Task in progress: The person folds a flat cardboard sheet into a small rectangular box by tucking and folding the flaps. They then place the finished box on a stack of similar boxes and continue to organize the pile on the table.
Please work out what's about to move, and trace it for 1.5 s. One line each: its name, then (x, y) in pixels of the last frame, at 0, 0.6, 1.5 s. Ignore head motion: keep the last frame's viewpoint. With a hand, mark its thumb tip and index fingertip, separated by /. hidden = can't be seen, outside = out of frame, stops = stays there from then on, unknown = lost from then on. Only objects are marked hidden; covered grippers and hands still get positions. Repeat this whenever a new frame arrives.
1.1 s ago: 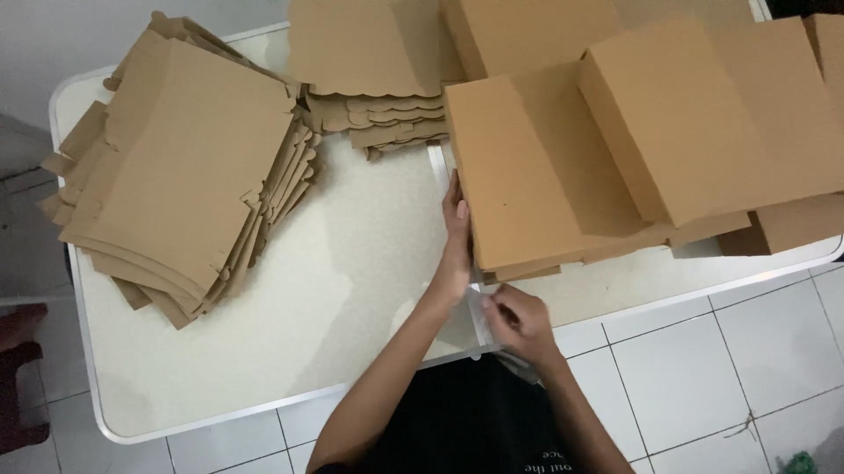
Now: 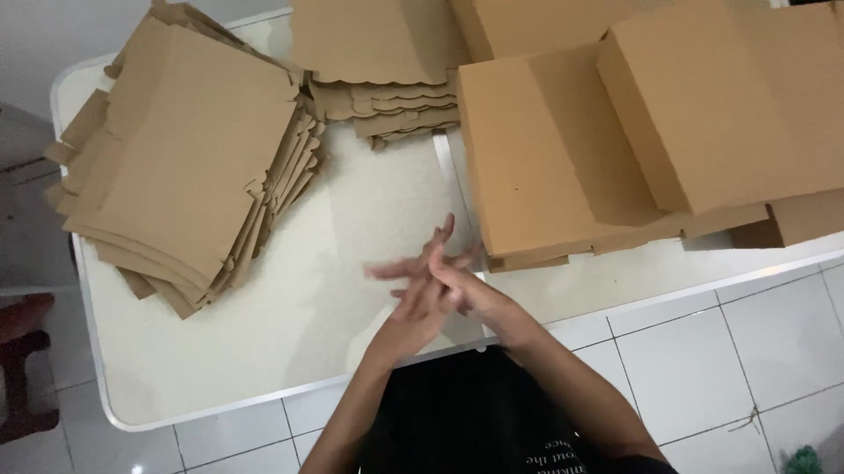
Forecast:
left hand: (458, 294)/(458, 254) (461, 316)/(438, 271) (414, 269)/(435, 227)
right hand: (403, 287)/(378, 251) (415, 291)/(356, 275) (397, 297)/(384, 285)

